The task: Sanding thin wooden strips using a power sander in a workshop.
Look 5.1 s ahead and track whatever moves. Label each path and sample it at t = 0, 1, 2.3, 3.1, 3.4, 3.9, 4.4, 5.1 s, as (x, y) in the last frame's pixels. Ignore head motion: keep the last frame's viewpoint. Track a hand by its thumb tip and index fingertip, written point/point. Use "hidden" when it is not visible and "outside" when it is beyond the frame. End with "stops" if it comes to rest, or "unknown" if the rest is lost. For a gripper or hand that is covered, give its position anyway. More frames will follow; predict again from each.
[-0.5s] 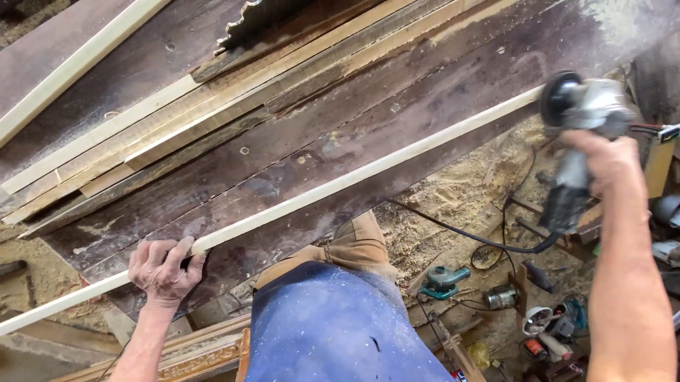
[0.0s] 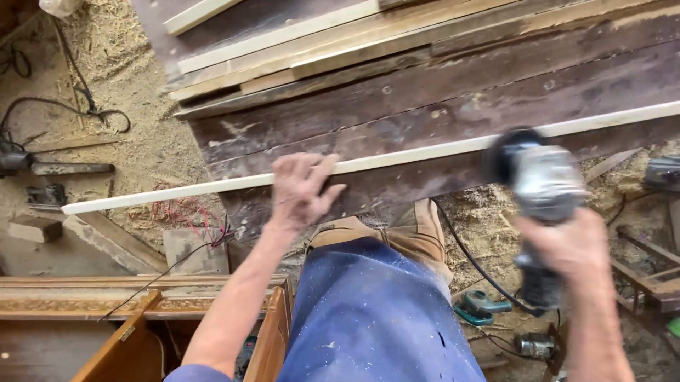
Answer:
handheld power sander with black disc: (544, 202) (545, 176) (522, 177) (581, 187) (353, 216) (660, 160) outside (366, 209)
long thin pale wooden strip: (409, 156) (366, 162) (360, 156) (420, 155) (420, 155) (408, 155) (442, 155) (420, 151)
left hand: (337, 183)/(327, 158) (240, 192)/(216, 182) (232, 186)/(220, 173) (271, 199)/(254, 195) (278, 197)/(261, 193) (266, 203)/(247, 198) (274, 205)/(259, 193) (290, 192)/(281, 189)
right hand: (521, 220)/(537, 204) (498, 189)/(523, 190) (497, 206)/(508, 191) (551, 207)/(566, 196) (363, 258)/(387, 231) (620, 184)/(630, 177) outside (359, 251)/(393, 226)

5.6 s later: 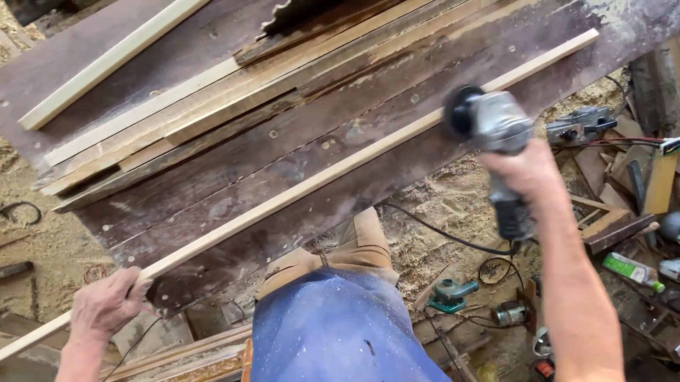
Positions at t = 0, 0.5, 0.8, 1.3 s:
handheld power sander with black disc: (501, 140) (578, 123) (381, 218) (366, 204)
long thin pale wooden strip: (297, 193) (332, 181) (327, 182) (305, 190)
left hand: (149, 284)/(135, 285) (174, 283)/(156, 284) (222, 251)/(220, 240) (201, 261)/(195, 252)
right hand: (482, 167)/(489, 157) (551, 140)/(570, 116) (372, 260)/(388, 229) (358, 242)/(376, 215)

